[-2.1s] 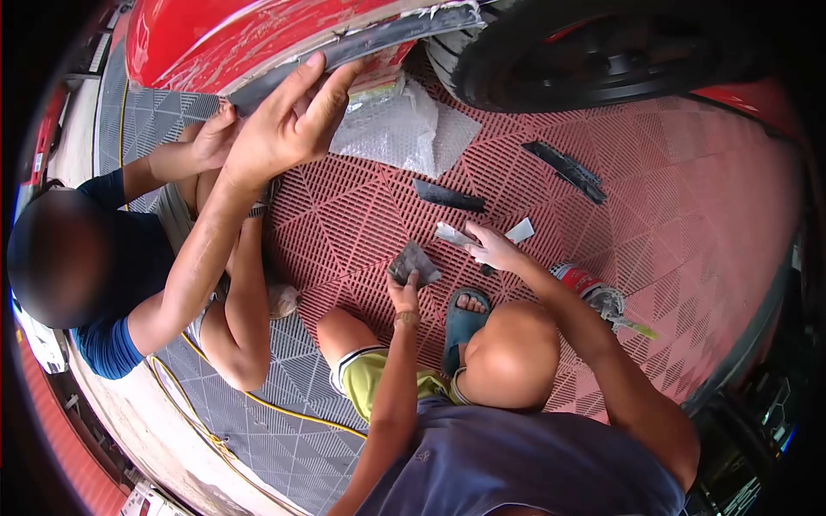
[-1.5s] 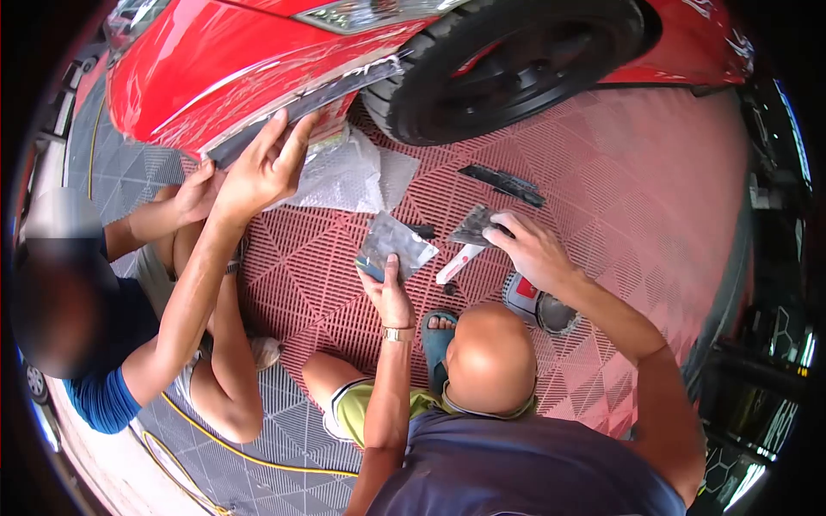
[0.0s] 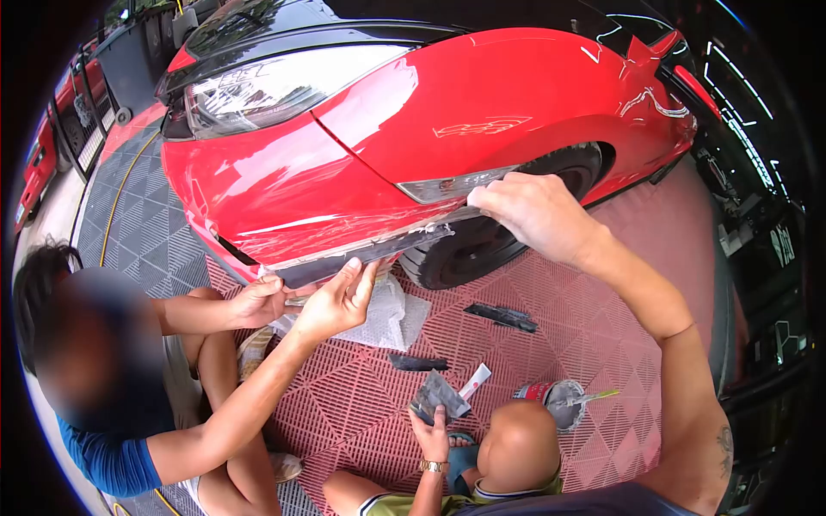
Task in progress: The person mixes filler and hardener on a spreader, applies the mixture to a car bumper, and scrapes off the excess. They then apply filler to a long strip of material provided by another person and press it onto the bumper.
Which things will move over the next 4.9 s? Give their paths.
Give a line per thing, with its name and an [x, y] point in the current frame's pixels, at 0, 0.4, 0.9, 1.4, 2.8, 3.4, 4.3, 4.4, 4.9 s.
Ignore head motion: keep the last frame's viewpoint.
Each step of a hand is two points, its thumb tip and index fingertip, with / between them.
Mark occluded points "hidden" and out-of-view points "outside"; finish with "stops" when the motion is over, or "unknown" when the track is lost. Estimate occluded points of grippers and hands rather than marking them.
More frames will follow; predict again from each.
metal filler spreader: [439, 397] [437, 395] [435, 395] [435, 394] [388, 432] stops
metal filler spreader: [463, 213] [434, 224] [435, 227] [450, 219] [424, 426] stops
left hand: [441, 406]/[425, 398] [439, 404]/[422, 397] [437, 405]/[424, 398] [437, 404]/[424, 397] [387, 443]/[361, 435] [380, 494]/[365, 472] outside outside [710, 325]/[691, 336]
right hand: [497, 211]/[485, 202] [475, 226]/[461, 215] [484, 233]/[466, 221] [497, 225]/[480, 213] [429, 418]/[426, 415] [558, 451]/[555, 450] [705, 383]/[703, 391] [713, 356]/[711, 364] [723, 232]/[716, 238]

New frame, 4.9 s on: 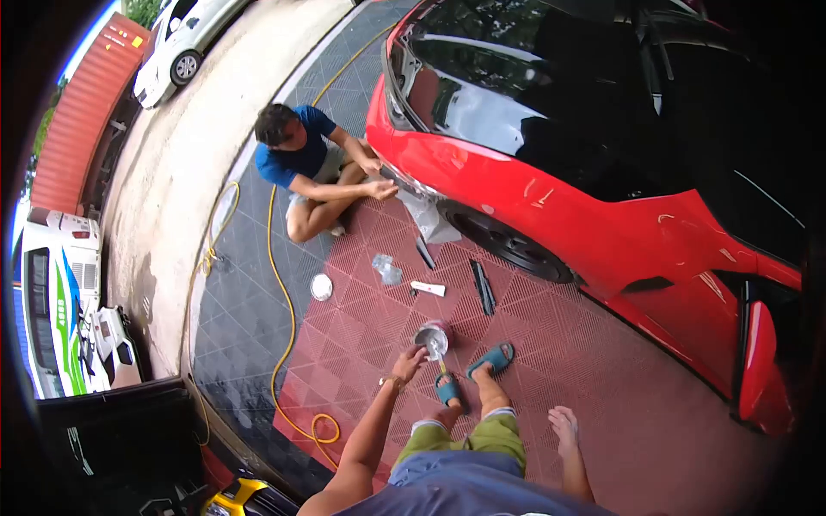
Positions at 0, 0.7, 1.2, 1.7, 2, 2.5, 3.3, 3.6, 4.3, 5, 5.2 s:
left hand: [424, 349]/[426, 346] [465, 462]/[467, 457] [554, 463]/[551, 460] [562, 511]/[562, 509] outside outside [229, 404]/[234, 405] [176, 302]/[182, 305] [184, 212]/[188, 214] [215, 119]/[217, 121] [217, 127]/[220, 128]
right hand: [558, 412]/[555, 408] [601, 351]/[598, 352] [620, 370]/[618, 363] [663, 408]/[663, 405] [644, 426]/[641, 420] [523, 457]/[527, 457] [280, 327]/[283, 325] [265, 353]/[264, 356] [218, 214]/[222, 215] [227, 213]/[226, 213] [234, 207]/[235, 209]

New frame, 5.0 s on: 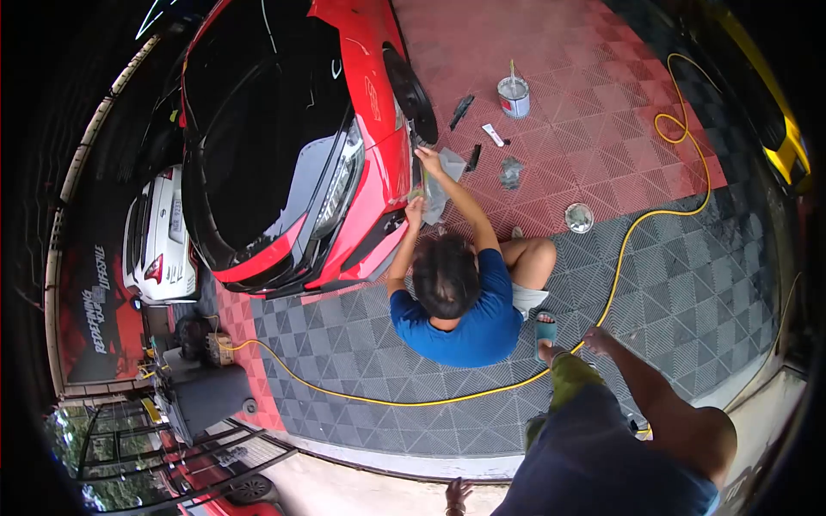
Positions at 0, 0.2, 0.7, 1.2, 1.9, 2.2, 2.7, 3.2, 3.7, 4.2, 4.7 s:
left hand: [457, 478]/[460, 477] [467, 457]/[468, 459] [439, 404]/[441, 407] [444, 387]/[437, 391] [448, 381]/[440, 386] [449, 380]/[440, 385] [448, 380]/[439, 385] [446, 375]/[438, 381] [425, 385]/[419, 388] [361, 403]/[367, 405] [383, 448]/[387, 446]
right hand: [583, 340]/[584, 341] [570, 343]/[571, 343] [541, 365]/[555, 352] [542, 373]/[557, 359] [545, 380]/[559, 365] [545, 379]/[560, 365] [543, 377]/[559, 363] [541, 374]/[558, 360] [538, 375]/[551, 357] [510, 424]/[519, 418] [486, 455]/[489, 449]

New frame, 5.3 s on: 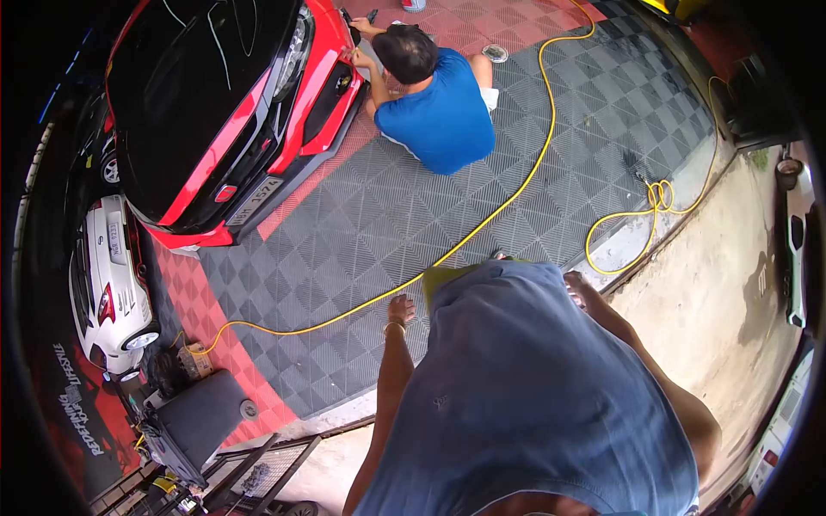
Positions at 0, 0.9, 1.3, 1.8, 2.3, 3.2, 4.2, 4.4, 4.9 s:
left hand: [403, 292]/[405, 294] [364, 333]/[367, 335] [371, 314]/[372, 313] [366, 340]/[369, 340] [366, 332]/[369, 332] [369, 332]/[371, 333] [380, 317]/[382, 318] [390, 280]/[390, 282] [450, 240]/[448, 241]
right hand: [561, 276]/[560, 276] [519, 304]/[520, 304] [523, 313]/[524, 312] [519, 317]/[522, 316] [518, 317]/[521, 316] [521, 316]/[524, 314] [525, 323]/[525, 322] [529, 329]/[528, 331] [510, 398]/[502, 400]

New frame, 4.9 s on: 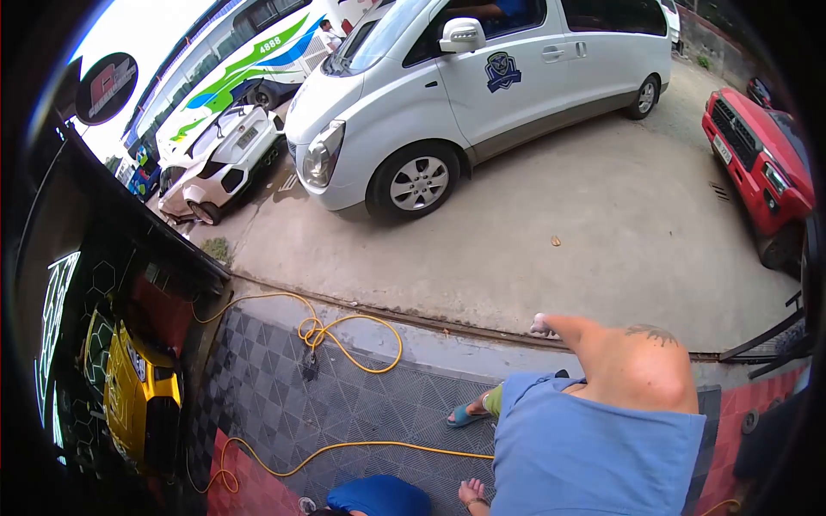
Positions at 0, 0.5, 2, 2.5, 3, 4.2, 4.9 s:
left hand: [463, 479]/[466, 478] [449, 463]/[452, 463] [522, 447]/[527, 443] [430, 466]/[435, 462] [348, 467]/[355, 463] outside outside
right hand: [531, 332]/[539, 333] [464, 344]/[462, 341] [410, 349]/[413, 349] [321, 377]/[326, 375] [255, 383]/[259, 379] [164, 494]/[166, 492] outside

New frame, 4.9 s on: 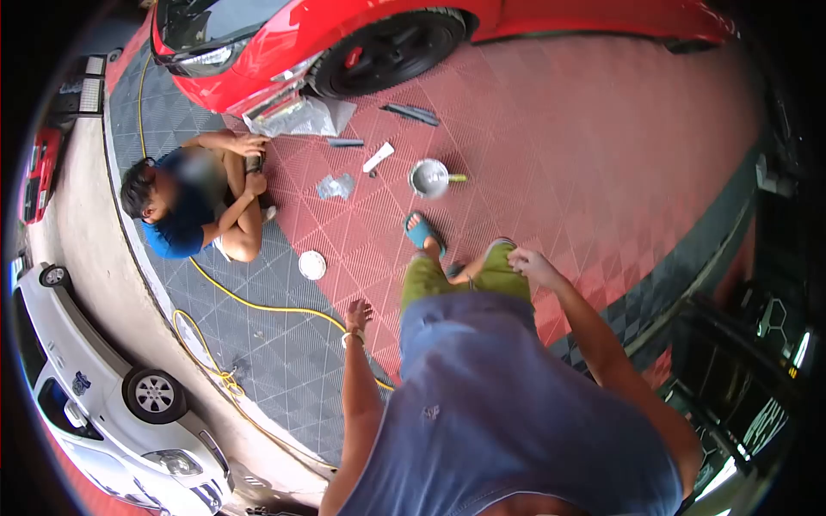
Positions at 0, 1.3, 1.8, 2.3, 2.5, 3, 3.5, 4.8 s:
metal filler spreader: [328, 188] [328, 188] [328, 188] [328, 188] [328, 188] [329, 200] [320, 198] [315, 222]
metal filler spreader: [343, 186] [343, 186] [343, 186] [343, 186] [343, 186] [342, 195] [351, 190] [329, 210]
left hand: [361, 299]/[363, 298] [331, 224]/[320, 222] [326, 192]/[315, 178] [330, 192]/[319, 182] [329, 193]/[321, 181] [329, 206]/[323, 200] [324, 207]/[321, 200] [329, 226]/[326, 219]
right hand: [516, 263]/[511, 261] [358, 200]/[361, 196] [348, 182]/[342, 169] [352, 187]/[349, 176] [353, 191]/[349, 178] [351, 192]/[343, 181] [354, 189]/[353, 180] [326, 209]/[327, 200]

